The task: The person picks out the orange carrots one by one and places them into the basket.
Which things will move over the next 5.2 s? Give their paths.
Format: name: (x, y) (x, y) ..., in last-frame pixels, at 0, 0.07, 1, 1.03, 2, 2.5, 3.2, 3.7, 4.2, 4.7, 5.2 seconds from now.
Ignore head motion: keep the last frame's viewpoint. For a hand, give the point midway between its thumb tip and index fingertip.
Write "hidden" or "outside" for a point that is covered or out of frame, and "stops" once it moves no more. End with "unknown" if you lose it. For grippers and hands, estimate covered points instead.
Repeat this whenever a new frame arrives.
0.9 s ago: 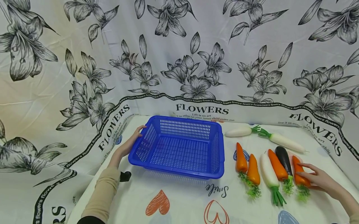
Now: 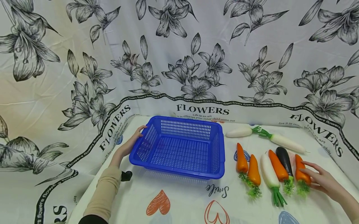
orange carrot with green leaves: (302, 173) (302, 173) (298, 165) (298, 164) (280, 157) (271, 154) (256, 151) (241, 149) (230, 146) (221, 140) (210, 137)

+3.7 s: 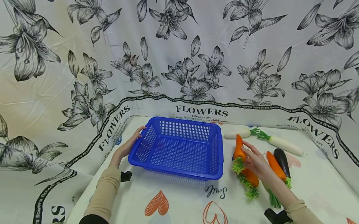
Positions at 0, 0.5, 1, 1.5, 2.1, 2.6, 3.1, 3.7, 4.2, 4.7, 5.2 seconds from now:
orange carrot with green leaves: (240, 150) (229, 147) (220, 141) (209, 138) (199, 140) (190, 144) (184, 149) (184, 154) (182, 153) (179, 152) (176, 151)
right hand: (240, 145) (229, 142) (221, 136) (210, 132) (198, 135) (189, 139) (181, 143) (180, 149) (179, 153) (175, 154) (172, 156)

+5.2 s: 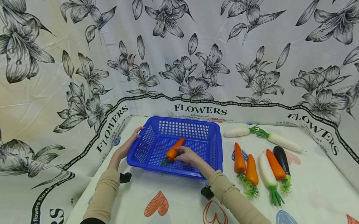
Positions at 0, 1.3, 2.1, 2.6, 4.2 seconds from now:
right hand: (171, 156) (176, 148) (181, 147) (184, 148) (217, 140)

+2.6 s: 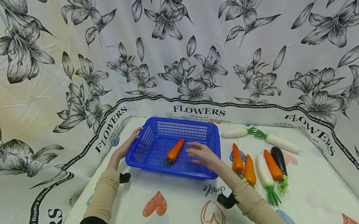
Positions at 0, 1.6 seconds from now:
right hand: (183, 148) (215, 140)

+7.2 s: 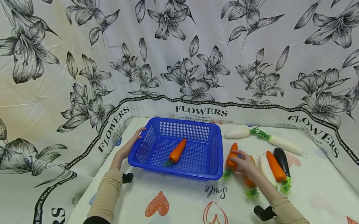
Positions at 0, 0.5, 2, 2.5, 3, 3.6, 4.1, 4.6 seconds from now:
orange carrot with green leaves: (232, 158) (236, 153) (228, 144) (222, 140) (211, 138) (200, 139) (194, 140) (191, 138)
right hand: (228, 156) (234, 148) (227, 139) (221, 135) (210, 134) (198, 136) (192, 137) (188, 136)

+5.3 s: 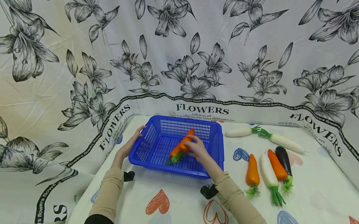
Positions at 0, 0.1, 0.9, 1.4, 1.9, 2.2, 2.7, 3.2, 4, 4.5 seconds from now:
orange carrot with green leaves: (186, 142) (186, 143) (184, 152) stops
right hand: (182, 140) (182, 141) (178, 152) (177, 154) (176, 154) (177, 153) (179, 150) (179, 149) (180, 147) (181, 145)

